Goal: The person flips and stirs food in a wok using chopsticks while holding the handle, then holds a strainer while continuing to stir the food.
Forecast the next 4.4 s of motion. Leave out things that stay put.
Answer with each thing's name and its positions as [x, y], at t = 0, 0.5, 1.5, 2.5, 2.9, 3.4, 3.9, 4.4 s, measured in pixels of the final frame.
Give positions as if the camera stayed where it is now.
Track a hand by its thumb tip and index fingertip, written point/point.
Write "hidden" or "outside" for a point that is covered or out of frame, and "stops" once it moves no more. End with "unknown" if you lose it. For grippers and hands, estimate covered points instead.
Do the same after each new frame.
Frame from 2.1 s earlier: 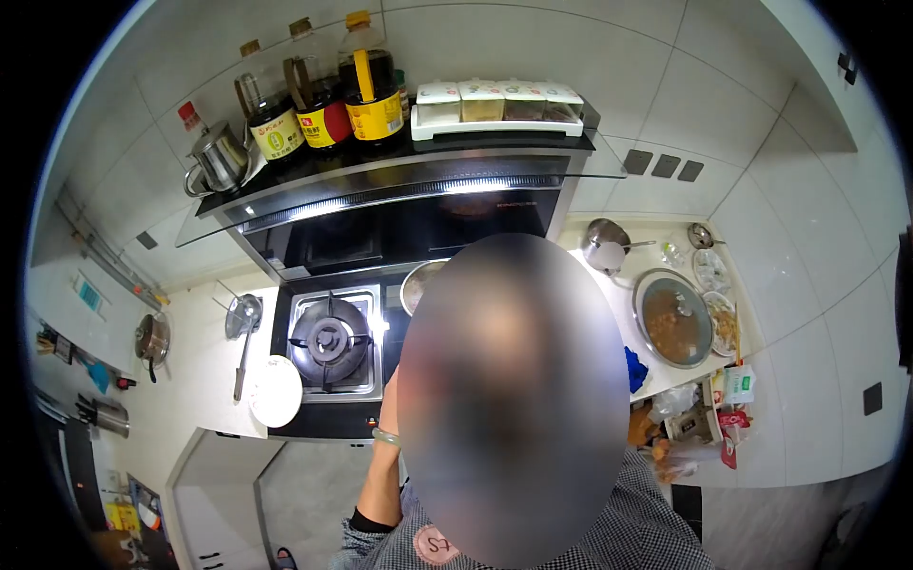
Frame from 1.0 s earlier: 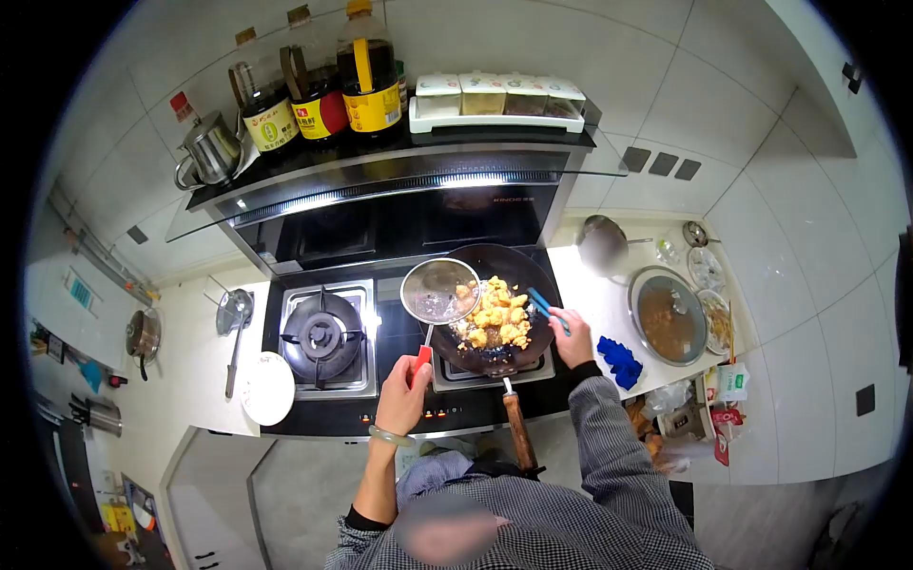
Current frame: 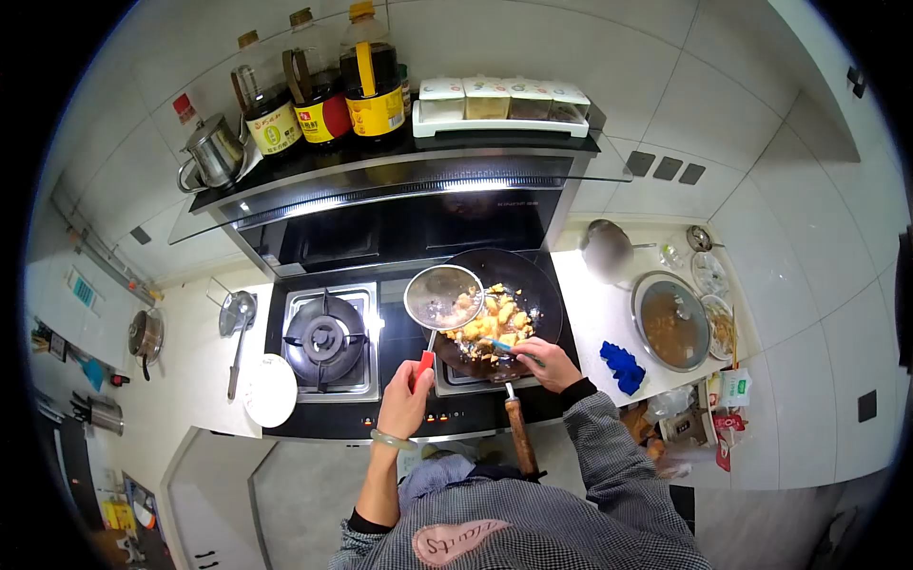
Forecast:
pair of blue chopsticks: [512, 351] [518, 313] [535, 330] [526, 336] [531, 329] [502, 329] [486, 347] [530, 313]
golden fried food pieces: [492, 321] [491, 320] [498, 318] [491, 316] [489, 316] [478, 333] [494, 325] [498, 322]
right hand: [522, 356]/[517, 348] [523, 321]/[521, 315] [543, 335]/[541, 329] [539, 345]/[536, 339] [540, 328]/[534, 326] [499, 331]/[495, 325] [498, 357]/[496, 351] [536, 321]/[534, 316]

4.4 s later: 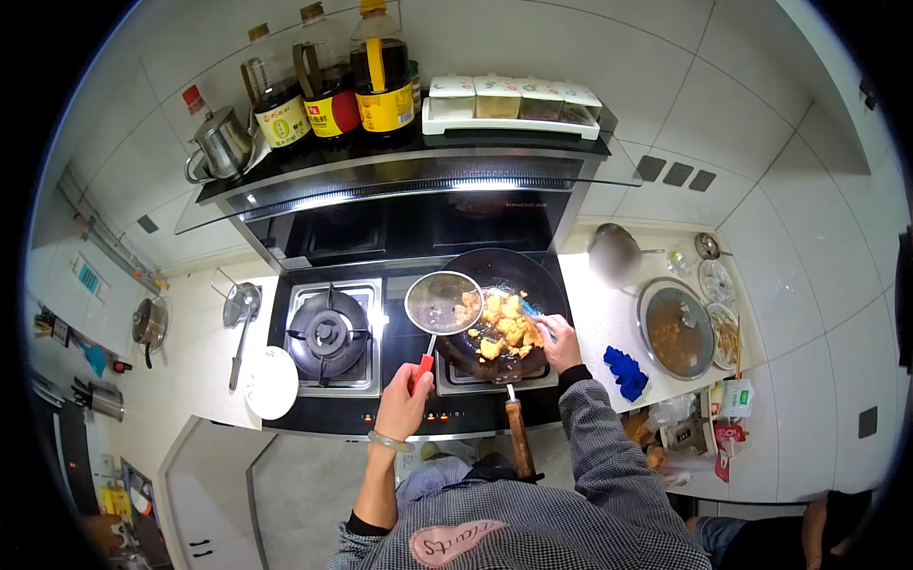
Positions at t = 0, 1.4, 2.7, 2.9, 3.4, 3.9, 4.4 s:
pair of blue chopsticks: [535, 315] [502, 341] [520, 343] [514, 345] [508, 348] [497, 339] [525, 335]
right hand: [541, 324]/[539, 318] [512, 344]/[509, 339] [535, 343]/[529, 342] [530, 346]/[525, 346] [518, 350]/[516, 346] [510, 339]/[506, 337] [536, 335]/[531, 333]

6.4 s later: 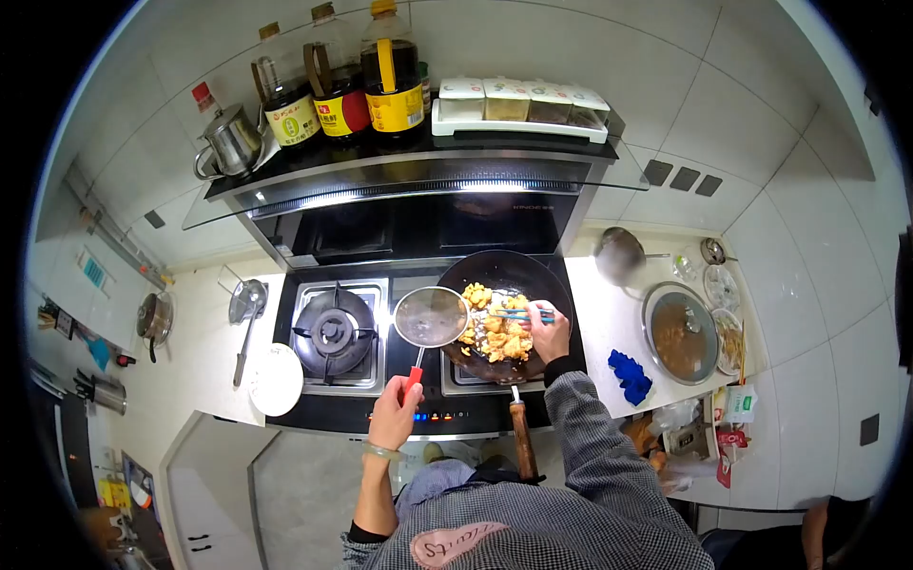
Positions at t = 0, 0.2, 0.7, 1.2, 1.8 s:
pair of blue chopsticks: [519, 315] [513, 307] [551, 330] [556, 311] [510, 340]
right hand: [528, 306]/[525, 308] [520, 295]/[518, 298] [544, 325]/[541, 326] [560, 313]/[558, 308] [517, 341]/[513, 337]

